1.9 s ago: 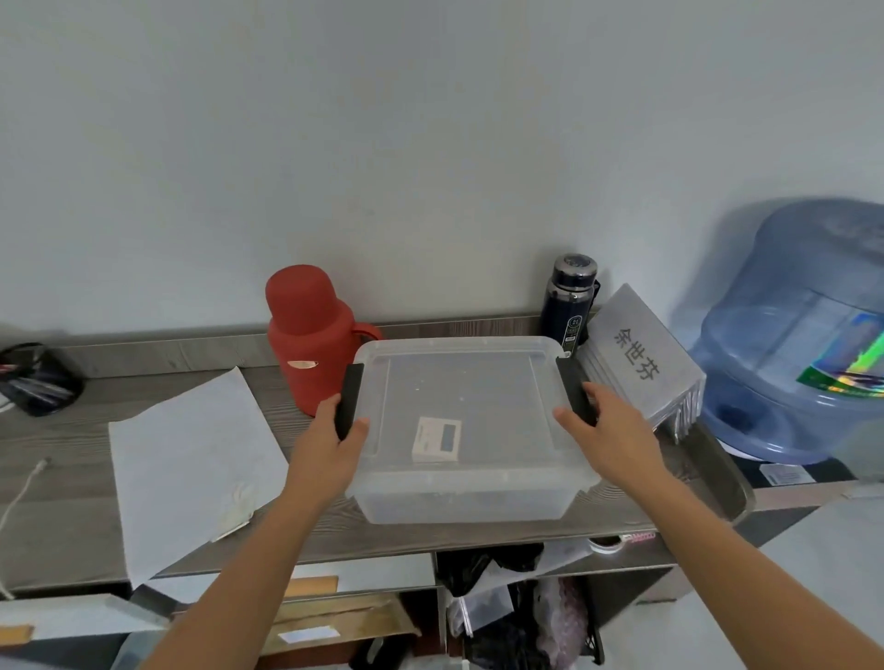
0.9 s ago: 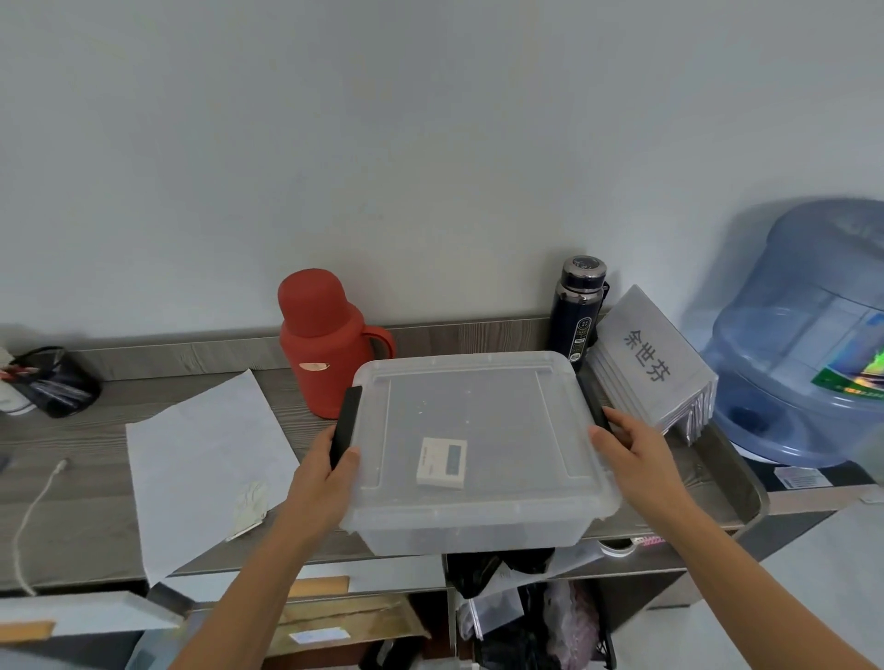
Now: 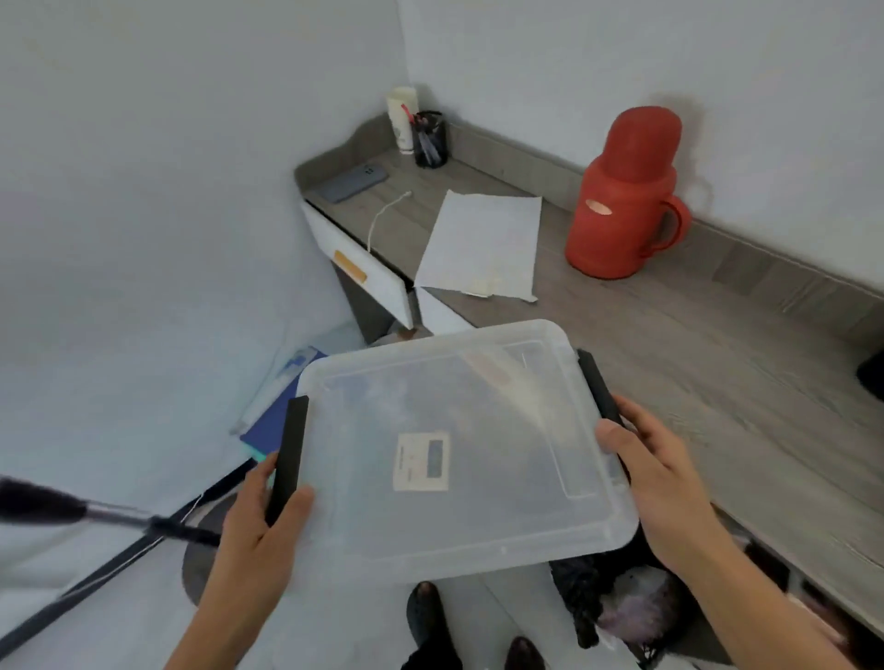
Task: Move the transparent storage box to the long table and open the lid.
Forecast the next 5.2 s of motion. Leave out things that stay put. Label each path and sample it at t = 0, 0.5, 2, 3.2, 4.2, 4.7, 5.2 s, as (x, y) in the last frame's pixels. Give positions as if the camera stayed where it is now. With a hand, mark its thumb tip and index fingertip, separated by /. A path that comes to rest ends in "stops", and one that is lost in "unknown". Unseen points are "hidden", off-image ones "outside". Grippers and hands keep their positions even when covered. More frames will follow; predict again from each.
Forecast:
transparent storage box with black latches: (453, 463) outside hidden hidden hidden hidden hidden
transparent box lid: (453, 449) outside hidden hidden hidden hidden hidden
white electronic timer: (423, 461) outside hidden hidden hidden hidden hidden
left hand: (308, 486)/(299, 445) outside unknown
right hand: (600, 423)/(591, 392) (163, 640)/(145, 615) unknown

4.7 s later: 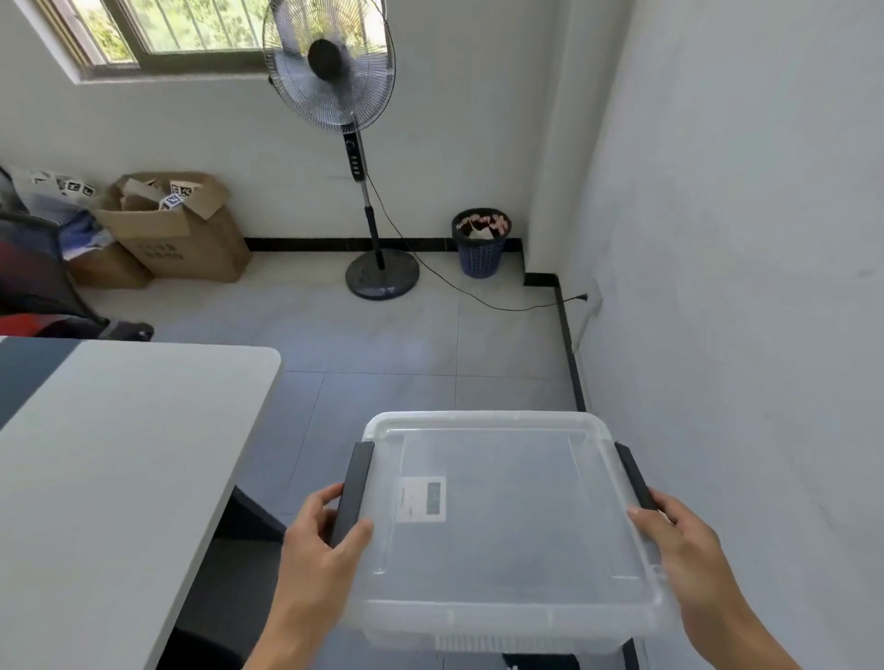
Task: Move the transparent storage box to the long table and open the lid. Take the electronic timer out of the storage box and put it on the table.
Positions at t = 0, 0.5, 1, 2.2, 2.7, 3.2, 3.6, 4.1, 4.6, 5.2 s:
transparent storage box with black latches: (501, 539) (408, 289) (297, 210) (86, 244) (64, 301) (60, 323) (60, 316) (80, 318) (56, 287) (86, 354)
transparent box lid: (501, 518) (410, 308) (307, 233) (110, 285) (98, 345) (97, 364) (93, 361) (103, 357) (19, 347) (8, 516)
white electronic timer: (421, 499) (363, 341) (275, 273) (126, 357) (146, 407) (147, 423) stops
left hand: (374, 521)/(358, 482) (335, 328)/(315, 314) (237, 246)/(221, 240) (102, 308)/(99, 323) (120, 332)/(126, 352) (133, 343)/(141, 365) (138, 342)/(139, 368) (148, 337)/(161, 353) (56, 322)/(69, 318) (132, 371)/(138, 397)
right hand: (631, 505)/(619, 484) (476, 256)/(469, 251) (353, 188)/(350, 187) (69, 229)/(56, 234) (12, 311)/(3, 325) outside/(18, 333) outside/(15, 325) outside/(5, 347) outside outside

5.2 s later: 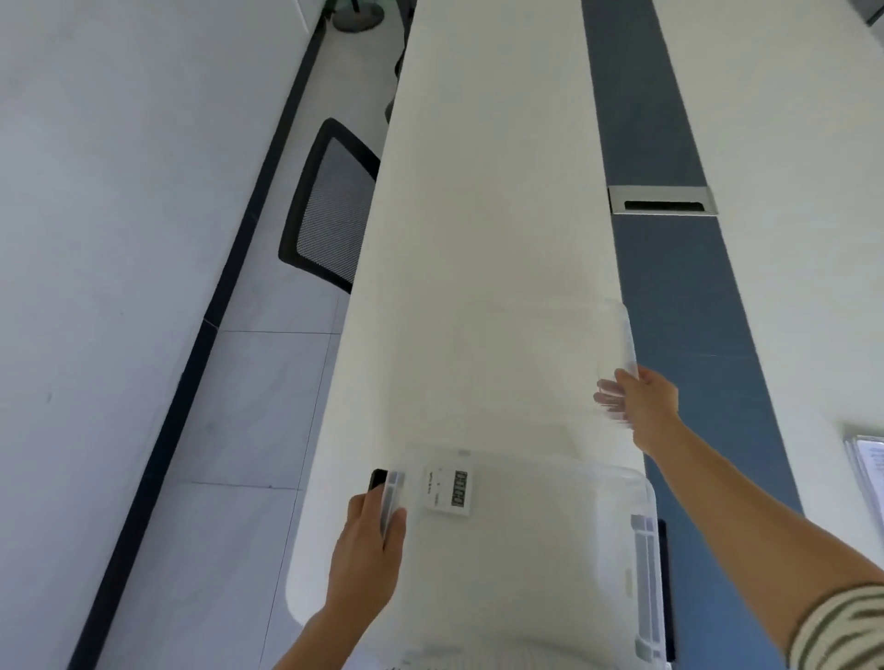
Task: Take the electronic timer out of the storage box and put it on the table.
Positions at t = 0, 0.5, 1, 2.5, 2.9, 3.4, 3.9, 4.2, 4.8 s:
transparent storage box with black latches: (518, 560) (519, 553) (518, 555) (507, 546) stops
white electronic timer: (447, 488) (447, 488) (448, 482) (428, 558) (426, 575) (434, 579) (446, 609) (507, 659) (775, 483)
left hand: (398, 504)/(386, 468) (399, 501)/(390, 468) (389, 531)/(377, 496) (381, 579)/(404, 554) (386, 647)/(407, 577) outside/(402, 570) (380, 614)/(405, 594) (473, 641)/(497, 646) (562, 457)/(550, 427)
right hand: (616, 376)/(620, 372) (601, 380)/(606, 367) (452, 517)/(454, 462) (450, 611)/(438, 600) (456, 624)/(441, 613) (469, 632)/(450, 615) outside/(467, 633) outside/(542, 649) (775, 509)/(835, 481)

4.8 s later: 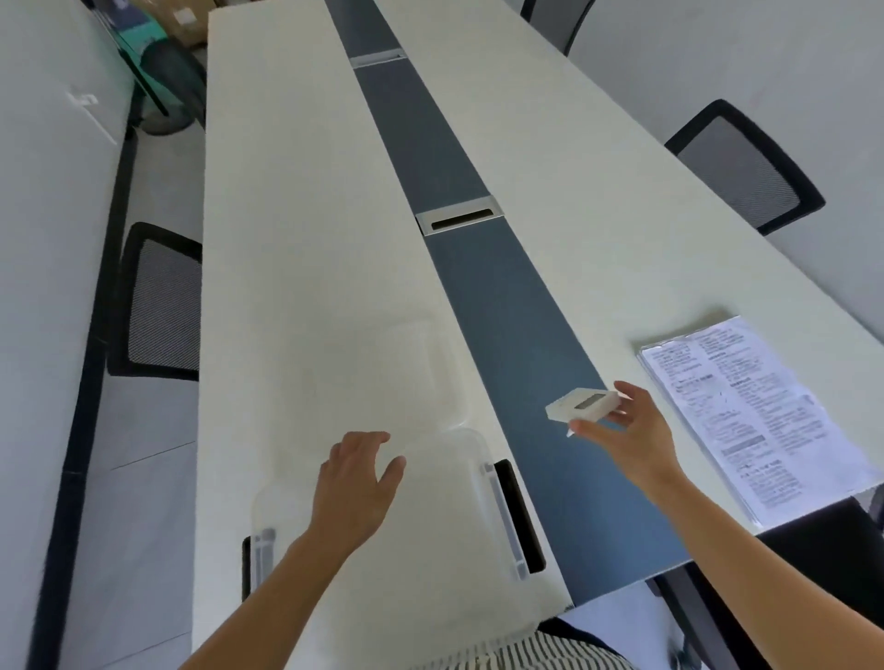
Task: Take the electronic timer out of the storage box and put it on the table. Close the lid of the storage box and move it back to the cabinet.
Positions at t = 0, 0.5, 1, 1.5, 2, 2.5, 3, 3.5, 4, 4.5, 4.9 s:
transparent storage box with black latches: (387, 546) (387, 546) (387, 546) (387, 546) (409, 553) (405, 555) (404, 555) (405, 558) (403, 543) (400, 540) (400, 534)
transparent box lid: (376, 387) (376, 387) (376, 387) (382, 395) (392, 396) (360, 425) (393, 544) (395, 556) (394, 543) (393, 538) (392, 532)
white electronic timer: (583, 406) (562, 345) (557, 326) stops
left hand: (398, 454)/(389, 433) (390, 450)/(382, 453) (391, 439)/(382, 449) (301, 502)/(278, 486) (276, 552)/(249, 532) (224, 553)/(252, 533) (255, 576)/(253, 552) (268, 584)/(255, 558) (274, 581)/(264, 581) (267, 573)/(265, 565) (269, 571)/(258, 557)
right hand: (571, 426)/(608, 387) (545, 350)/(581, 333) (536, 328)/(585, 306) (448, 381)/(469, 380) (464, 362)/(475, 364) (449, 375)/(450, 369) (494, 514)/(496, 491) (499, 527)/(517, 497) (497, 517)/(507, 490) (475, 499)/(509, 488) (471, 491)/(499, 472)

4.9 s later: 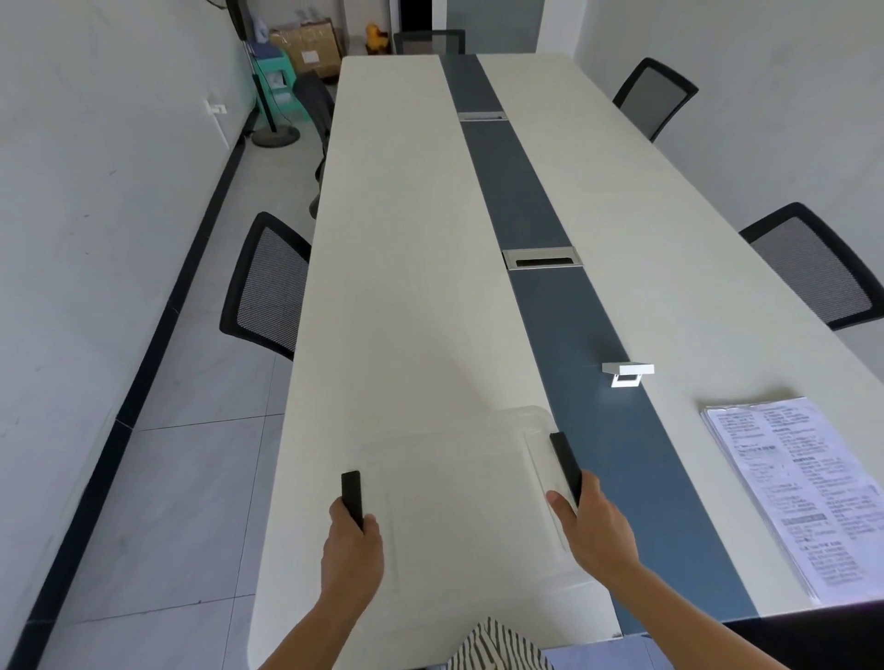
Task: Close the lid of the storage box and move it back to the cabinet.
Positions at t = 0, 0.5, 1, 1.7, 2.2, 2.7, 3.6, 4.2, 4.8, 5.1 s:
transparent storage box with black latches: (467, 522) (425, 567) outside outside outside outside (42, 119) (118, 51) (200, 10) (223, 3)
transparent box lid: (467, 515) (416, 576) outside outside outside outside (17, 91) (95, 20) outside outside
left hand: (364, 517)/(351, 506) (302, 564)/(286, 536) outside outside outside outside outside (82, 48)/(81, 42) (171, 12)/(169, 9) (195, 4)/(193, 2)
right hand: (552, 489)/(574, 482) (526, 515)/(537, 474) (410, 590)/(399, 532) outside outside outside (111, 120)/(133, 116) (164, 55)/(177, 53) (234, 12)/(243, 12) (253, 6)/(259, 4)

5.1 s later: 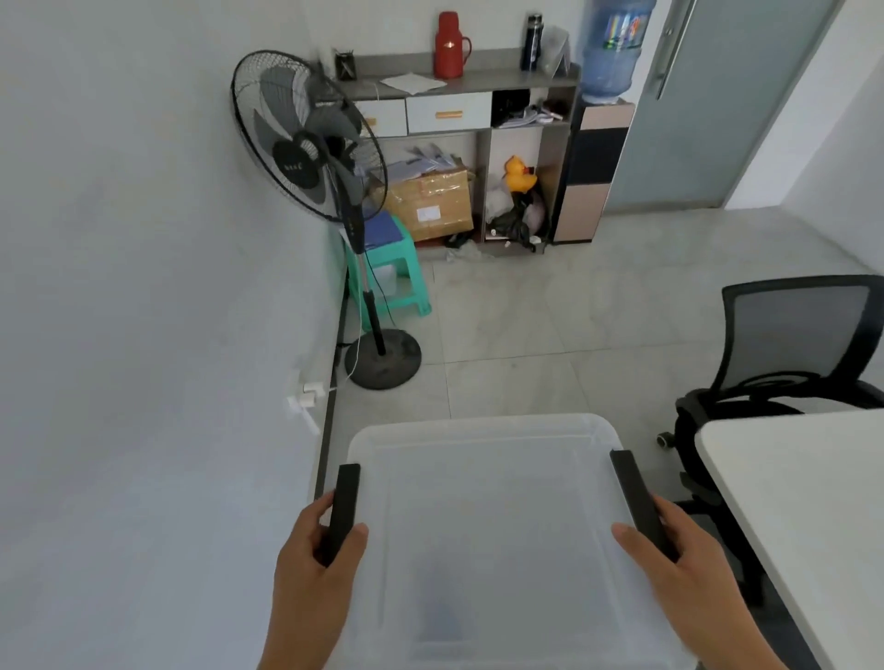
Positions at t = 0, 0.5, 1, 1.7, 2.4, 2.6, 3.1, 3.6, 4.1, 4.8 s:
transparent storage box with black latches: (495, 550) (497, 270) (527, 165) (531, 96) (524, 48) (517, 41) (504, 44) (502, 44) (503, 35) (504, 31)
transparent box lid: (495, 541) (498, 266) (528, 163) (531, 94) (523, 46) (516, 38) (504, 42) (503, 43) (503, 33) (504, 29)
left hand: (362, 526)/(346, 489) (429, 252)/(425, 237) (474, 168)/(465, 160) (493, 96)/(489, 91) (492, 53)/(485, 46) (485, 42)/(478, 36) (477, 46)/(470, 43) (474, 49)/(469, 44) (484, 37)/(481, 37) (496, 42)/(491, 43)
right hand: (612, 530)/(617, 494) (572, 285)/(583, 275) (577, 167)/(581, 162) (570, 101)/(577, 98) (555, 45)/(558, 42) (544, 39)/(548, 35) (530, 39)/(536, 37) (532, 43)/(533, 40) (533, 39)/(540, 41) (520, 40)/(522, 41)

